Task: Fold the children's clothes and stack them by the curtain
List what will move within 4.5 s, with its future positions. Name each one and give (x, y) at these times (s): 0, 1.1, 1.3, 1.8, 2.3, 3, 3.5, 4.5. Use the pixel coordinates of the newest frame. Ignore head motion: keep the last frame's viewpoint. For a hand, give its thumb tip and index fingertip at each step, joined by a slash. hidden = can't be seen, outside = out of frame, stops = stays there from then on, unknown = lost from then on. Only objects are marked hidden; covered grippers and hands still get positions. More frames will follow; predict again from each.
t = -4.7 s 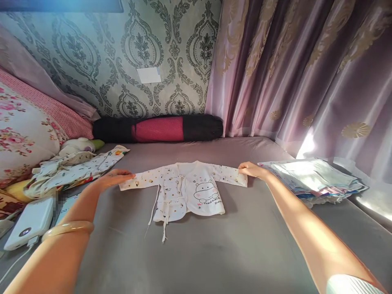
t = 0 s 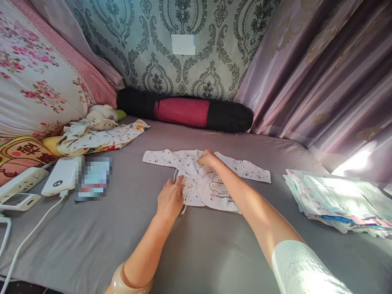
left hand: (181, 187)/(183, 178) (196, 193)/(204, 196) (197, 194)/(202, 197) (202, 196)/(200, 200) (209, 197)/(209, 185) (212, 195)/(209, 181) (207, 193)/(205, 178) (202, 187)/(198, 173)
right hand: (200, 163)/(200, 162) (212, 165)/(208, 165) (211, 160)/(207, 160) (209, 172)/(201, 163) (215, 181)/(216, 172) (221, 152)/(217, 152) (221, 153)/(218, 153) (197, 149)/(194, 149)

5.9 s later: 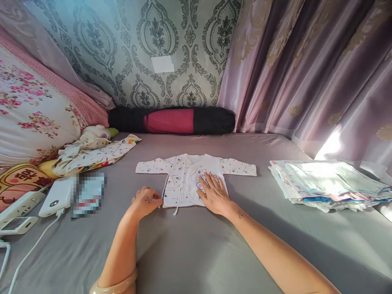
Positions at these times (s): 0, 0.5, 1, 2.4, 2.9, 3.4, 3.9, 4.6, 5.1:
left hand: (158, 201)/(160, 203) (164, 169)/(163, 171) (195, 175)/(199, 171) (219, 170)/(221, 164) (222, 172)/(221, 162) (222, 172)/(220, 161) (224, 174)/(220, 163) (192, 178)/(193, 170) (184, 184)/(186, 174)
right hand: (198, 190)/(200, 178) (199, 190)/(200, 178) (199, 191)/(200, 178) (257, 168)/(254, 165) (255, 165)/(255, 164) (256, 150)/(251, 152) (233, 147)/(235, 152) (219, 149)/(219, 151) (210, 153)/(209, 155)

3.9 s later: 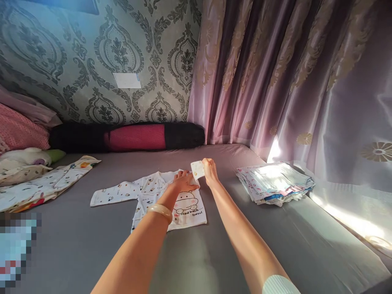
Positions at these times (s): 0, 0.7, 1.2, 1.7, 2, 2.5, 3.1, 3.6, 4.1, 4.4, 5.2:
left hand: (198, 187)/(194, 176) (165, 199)/(166, 189) (156, 207)/(158, 195) (155, 208)/(157, 196) (154, 208)/(158, 197) (158, 209)/(161, 200) (162, 209)/(162, 200) (162, 210)/(162, 200) (163, 210)/(163, 200) (169, 212)/(166, 200) (167, 210)/(160, 198)
right hand: (204, 160)/(205, 165) (191, 162)/(191, 165) (182, 168)/(182, 170) (175, 172)/(173, 170) (166, 181)/(163, 178) (158, 188)/(159, 179) (169, 183)/(171, 174) (169, 186)/(171, 177) (180, 179)/(186, 170) (182, 180)/(189, 172) (172, 179)/(176, 172)

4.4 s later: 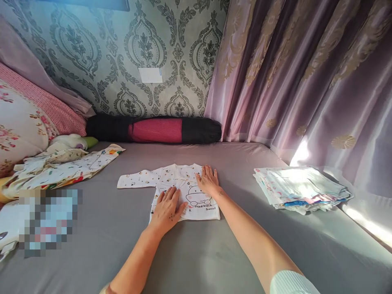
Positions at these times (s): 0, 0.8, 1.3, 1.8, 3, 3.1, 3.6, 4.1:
left hand: (184, 203)/(181, 192) (182, 201)/(176, 189) (179, 198)/(175, 188) (167, 191)/(172, 187) (124, 178)/(117, 183) (125, 178)/(117, 183) (120, 180)/(117, 182) (120, 168)/(115, 169)
right hand: (197, 174)/(204, 167) (188, 173)/(192, 166) (187, 173)/(191, 167) (169, 175)/(170, 167) (164, 177)/(168, 169) (164, 177)/(168, 169) (159, 177)/(160, 173) (157, 177)/(159, 171)

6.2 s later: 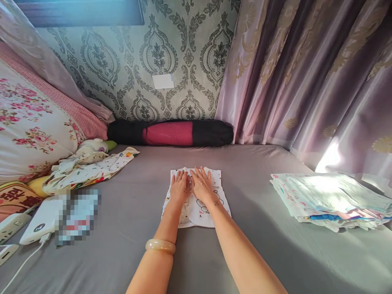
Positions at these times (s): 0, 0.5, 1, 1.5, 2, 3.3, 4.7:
left hand: (187, 179)/(187, 173) (188, 181)/(187, 174) (185, 182)/(185, 174) (187, 192)/(187, 179) (188, 213)/(192, 197) (193, 222)/(194, 212) (188, 189)/(191, 193)
right hand: (194, 179)/(191, 171) (192, 181)/(191, 174) (200, 182)/(198, 174) (199, 191)/(196, 180) unknown

